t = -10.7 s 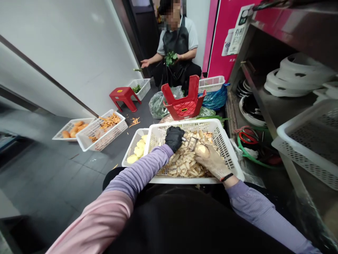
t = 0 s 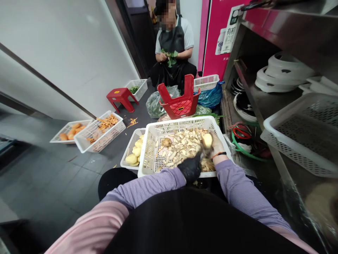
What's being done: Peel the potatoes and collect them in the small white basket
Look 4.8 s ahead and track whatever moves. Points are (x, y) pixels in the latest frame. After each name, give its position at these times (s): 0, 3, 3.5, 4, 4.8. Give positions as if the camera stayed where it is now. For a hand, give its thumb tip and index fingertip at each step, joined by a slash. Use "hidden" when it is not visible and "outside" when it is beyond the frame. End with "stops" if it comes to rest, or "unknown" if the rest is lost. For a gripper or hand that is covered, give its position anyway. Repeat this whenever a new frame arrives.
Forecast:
metal vegetable peeler: (203, 150) hidden hidden (173, 144) (174, 135)
large oval potato: (166, 142) (153, 142) hidden hidden (188, 148)
right hand: (209, 130)/(206, 133) (160, 145)/(164, 142) unknown

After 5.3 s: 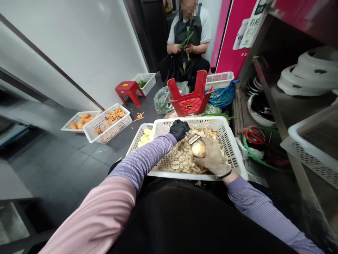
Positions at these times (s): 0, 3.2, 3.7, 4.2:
metal vegetable peeler: (192, 138) (207, 131) (209, 131) (215, 137)
large oval potato: (199, 148) (215, 139) hidden hidden
left hand: (186, 131)/(186, 132) (202, 142)/(203, 131) (205, 150)/(205, 135) (210, 156)/(209, 140)
right hand: (195, 156)/(201, 140) (222, 130)/(215, 131) unknown

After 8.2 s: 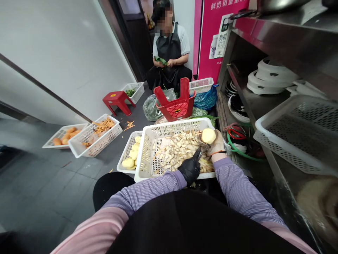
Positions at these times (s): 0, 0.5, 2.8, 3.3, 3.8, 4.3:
metal vegetable peeler: (203, 149) (202, 146) (198, 141) (196, 132) (195, 136) (199, 139)
large oval potato: (209, 135) (210, 136) (211, 136) (203, 140) (206, 138) (211, 136)
left hand: (197, 161)/(198, 146) (198, 162)/(198, 147) (195, 155)/(194, 141) (190, 145)/(192, 133) (192, 152)/(192, 138) (193, 157)/(193, 142)
right hand: (214, 130)/(207, 129) (215, 133)/(209, 128) (217, 131)/(211, 130) (206, 129)/(198, 135) (213, 128)/(204, 130) (221, 127)/(209, 128)

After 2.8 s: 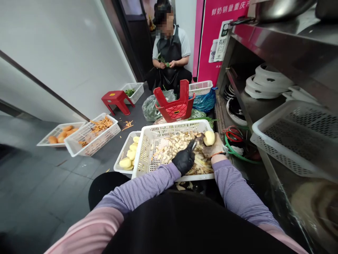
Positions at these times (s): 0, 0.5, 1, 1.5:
metal vegetable peeler: (197, 142) (194, 133) (193, 137) (198, 140)
large oval potato: (209, 138) (201, 141) (204, 139) (209, 138)
left hand: (193, 156)/(193, 142) (188, 146)/(191, 134) (190, 153)/(191, 139) (191, 158)/(192, 143)
right hand: (215, 132)/(209, 132) (205, 131)/(196, 137) (211, 129)/(203, 131) (219, 129)/(208, 129)

